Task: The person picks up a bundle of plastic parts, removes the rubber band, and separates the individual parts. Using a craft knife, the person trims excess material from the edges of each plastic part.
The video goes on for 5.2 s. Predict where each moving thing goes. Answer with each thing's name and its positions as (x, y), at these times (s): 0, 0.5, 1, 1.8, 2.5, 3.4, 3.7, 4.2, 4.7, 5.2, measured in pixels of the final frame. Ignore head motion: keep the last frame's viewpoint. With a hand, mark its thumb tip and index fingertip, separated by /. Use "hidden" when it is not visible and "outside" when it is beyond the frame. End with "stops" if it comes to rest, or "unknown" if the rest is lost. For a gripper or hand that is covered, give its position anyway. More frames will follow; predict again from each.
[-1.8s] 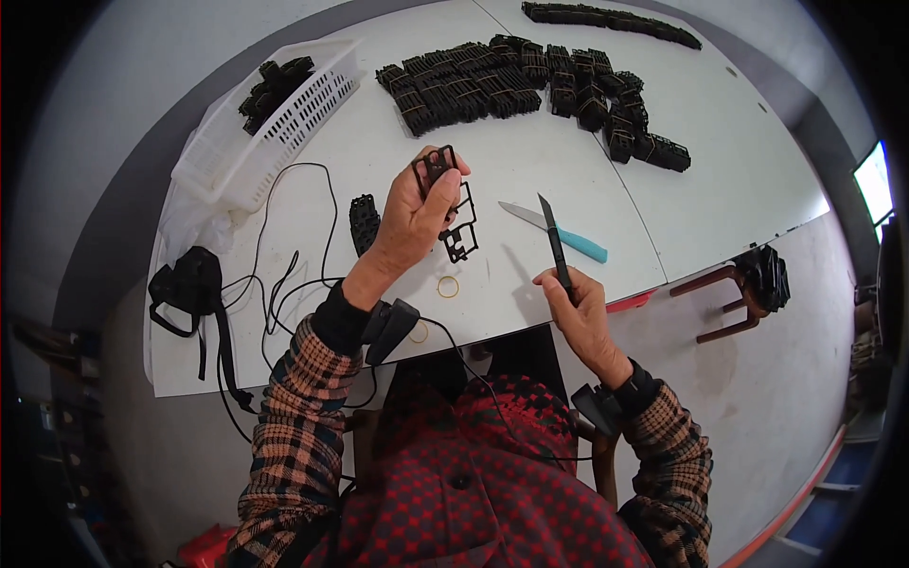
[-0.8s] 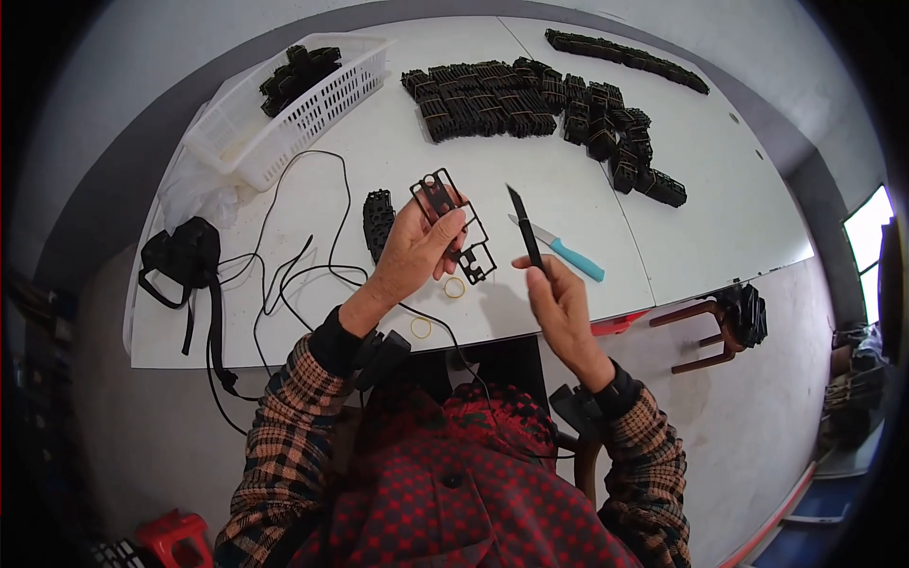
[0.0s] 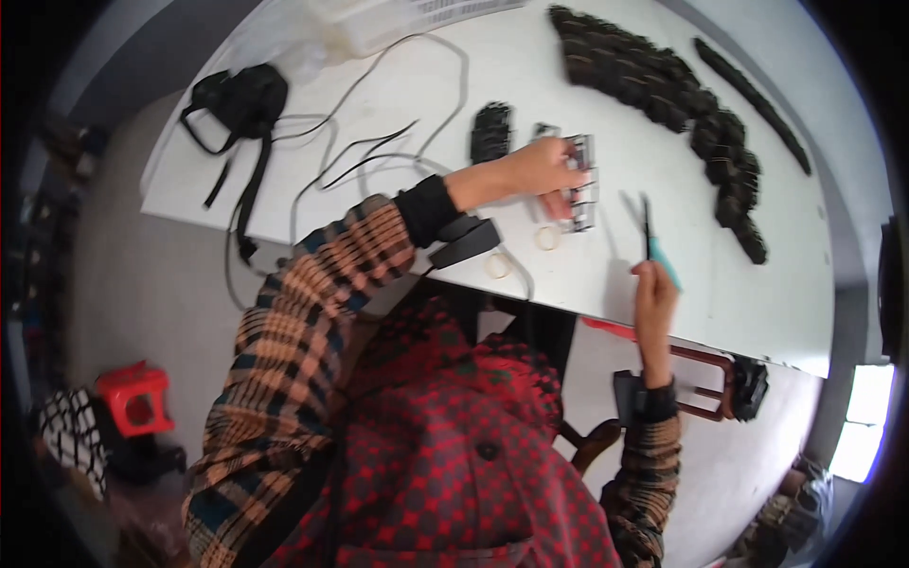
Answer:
black craft knife: (648, 241) (647, 235) (633, 234) (636, 234) (651, 230) (652, 224) (654, 225) (637, 220) (668, 214) (658, 213)
black plastic frame part: (579, 183) (621, 183) stops
black plastic frame part: hidden (543, 169) (550, 158) (596, 162) (611, 179) (615, 194) (616, 194) (604, 189) (593, 225) (583, 238)
left hand: (589, 178)/(582, 180) (598, 146)/(591, 141) (553, 165)/(530, 155) (590, 171)/(580, 175) (605, 191)/(599, 193) (611, 202)/(602, 202) (601, 192)/(596, 185) (600, 202)/(607, 197) (590, 224)/(600, 225) (581, 241)/(582, 245)
right hand: (647, 265)/(637, 276) (645, 265)/(636, 277) (637, 261)/(628, 272) (637, 261)/(627, 272) (627, 248)/(623, 247) (623, 241)/(618, 251) (624, 240)/(618, 251) (607, 238)/(599, 245) (644, 225)/(630, 215) (634, 224)/(626, 221)

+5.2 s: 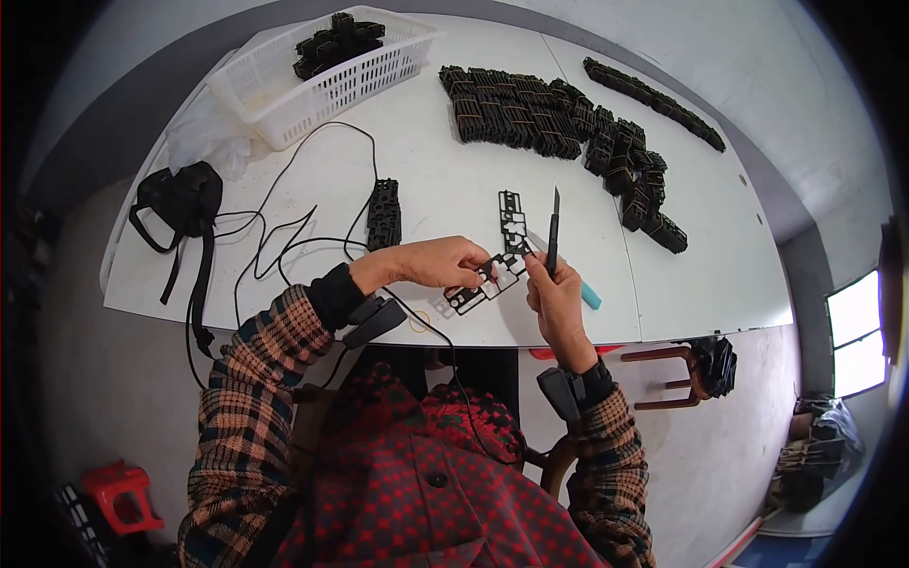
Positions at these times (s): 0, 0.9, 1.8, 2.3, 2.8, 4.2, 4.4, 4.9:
black craft knife: (552, 239) (509, 278) (502, 269) (502, 269) (497, 269) (497, 263) stops
black plastic frame part: (487, 280) (465, 249) (472, 252) (473, 252) hidden (471, 250) stops
left hand: (485, 283)/(488, 286) (461, 254)/(448, 252) (463, 259)/(450, 259) (457, 260)/(451, 260) unknown
right hand: (532, 255)/(525, 255) (528, 304)/(521, 277) (519, 304)/(508, 264) (516, 300)/(506, 264) (515, 303)/(502, 265) (513, 293)/(504, 264) (513, 291)/(503, 263) (509, 294)/(497, 260)

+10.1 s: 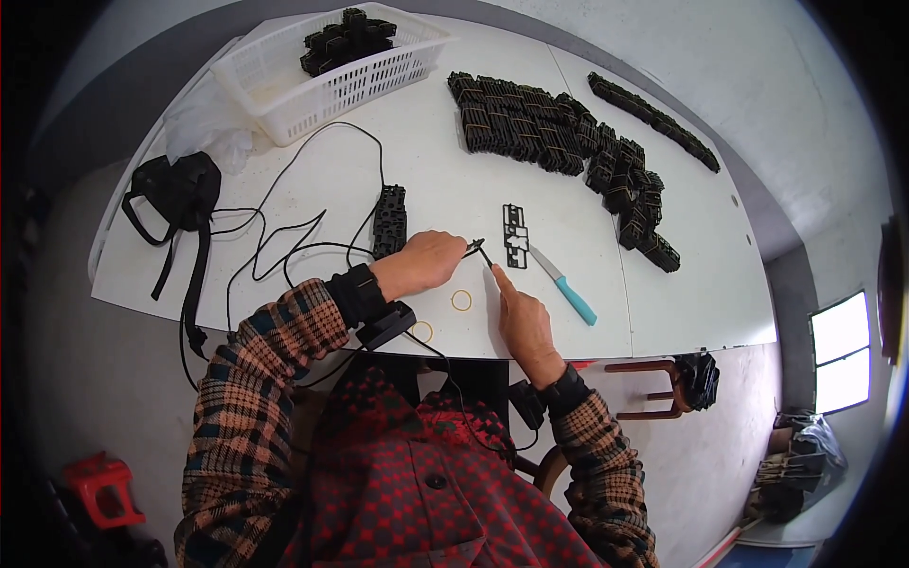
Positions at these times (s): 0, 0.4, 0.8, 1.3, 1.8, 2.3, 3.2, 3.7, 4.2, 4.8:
black craft knife: (491, 266) (515, 275) (543, 252) (503, 239) (481, 247) (520, 290) (495, 303) (503, 301) (494, 291) (531, 270)
black plastic frame part: (467, 250) (463, 247) (478, 264) (476, 253) (462, 254) (451, 263) (460, 265) (467, 261) (464, 255) (469, 230)
left hand: (447, 256)/(445, 258) (456, 252)/(443, 251) (486, 264)/(477, 270) (469, 238)/(470, 223) (457, 253)/(472, 245) (455, 255)/(463, 250) (456, 260)/(460, 256) (461, 260)/(461, 254) (458, 255)/(459, 251) (458, 235)/(451, 230)
right hand: (504, 298)/(498, 265) (519, 303)/(519, 270) (531, 275)/(520, 266) (495, 261)/(497, 262) (474, 269)/(479, 266) (528, 317)/(529, 283) (524, 348)/(512, 300) (529, 334)/(520, 296) (517, 326)/(505, 289) (535, 292)/(538, 258)

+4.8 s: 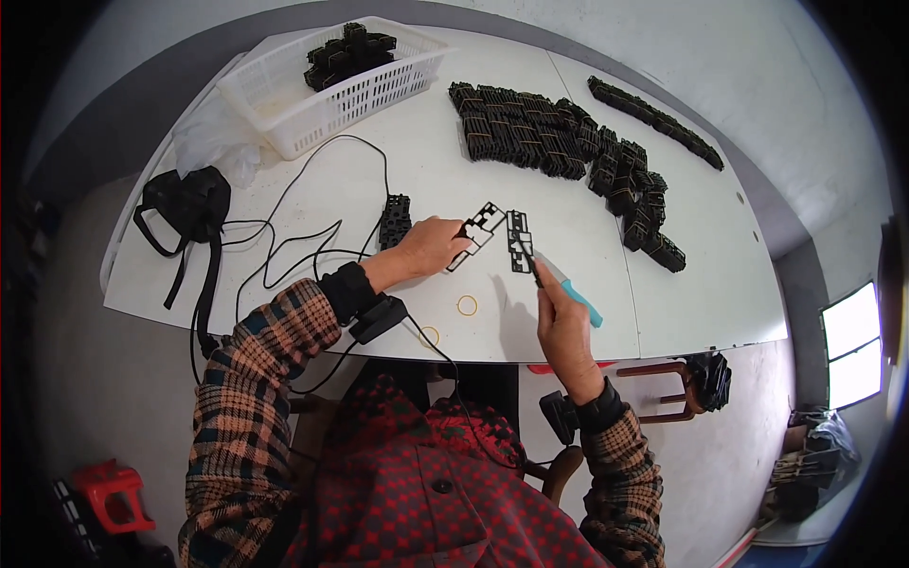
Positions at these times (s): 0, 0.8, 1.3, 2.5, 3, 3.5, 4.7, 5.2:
black craft knife: (535, 273) (504, 269) (498, 273) (494, 277) (493, 276) (501, 271) (490, 276) (499, 270)
black plastic frame part: (474, 236) (480, 252) stops
left hand: (464, 241)/(457, 237) (457, 263)/(453, 259) (453, 273)/(454, 268) (451, 271)/(454, 265) (451, 265)/(451, 262) (454, 266)/(451, 263) stops
right hand: (539, 294)/(541, 260) (518, 289)/(511, 265) (510, 287)/(503, 269) (507, 289)/(498, 276) (507, 292)/(496, 280) (514, 281)/(506, 264) (506, 296)/(500, 269) (510, 295)/(506, 266)

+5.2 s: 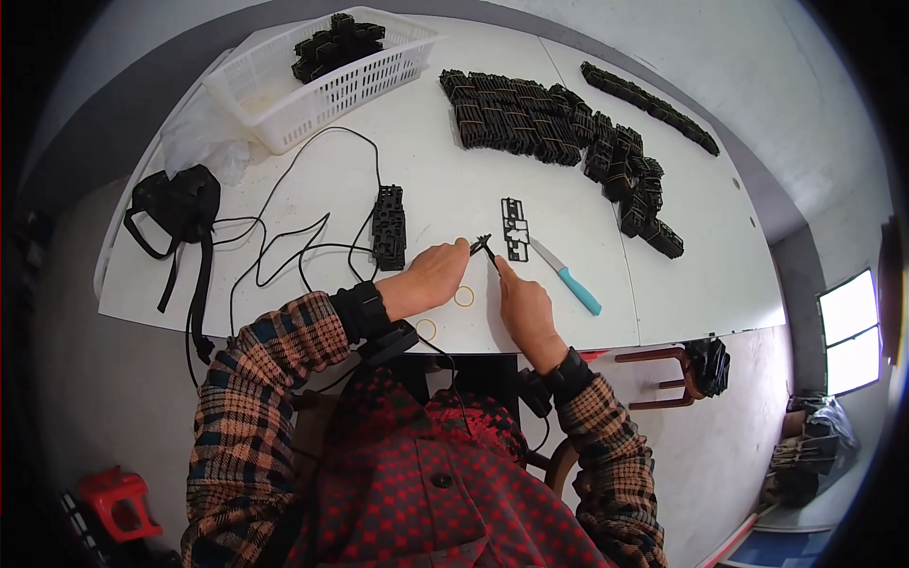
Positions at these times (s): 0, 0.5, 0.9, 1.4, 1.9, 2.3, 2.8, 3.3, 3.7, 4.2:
black craft knife: (493, 260) (479, 268) (492, 266) (499, 269) (540, 277) (560, 271) (529, 238) (518, 223) (523, 232) (524, 229)
black plastic frame part: (474, 247) (470, 247) (473, 245) (470, 245) (474, 220) (495, 207) (536, 200) stops
left hand: (448, 265)/(449, 259) (445, 260)/(445, 255) (445, 258)/(444, 255) (448, 256)/(444, 253) (466, 228)/(456, 225) (489, 210)/(480, 203) (542, 237)/(536, 255) (527, 210)/(540, 220) (527, 221)/(537, 220) (525, 211)/(533, 214)
right hand: (505, 285)/(501, 255) (495, 295)/(489, 268) (505, 284)/(500, 261) (510, 288)/(505, 268) (549, 299)/(536, 299) (562, 288)/(548, 276) (537, 271)/(521, 266) (546, 289)/(519, 283) (539, 288)/(536, 268) (570, 283)/(536, 266)

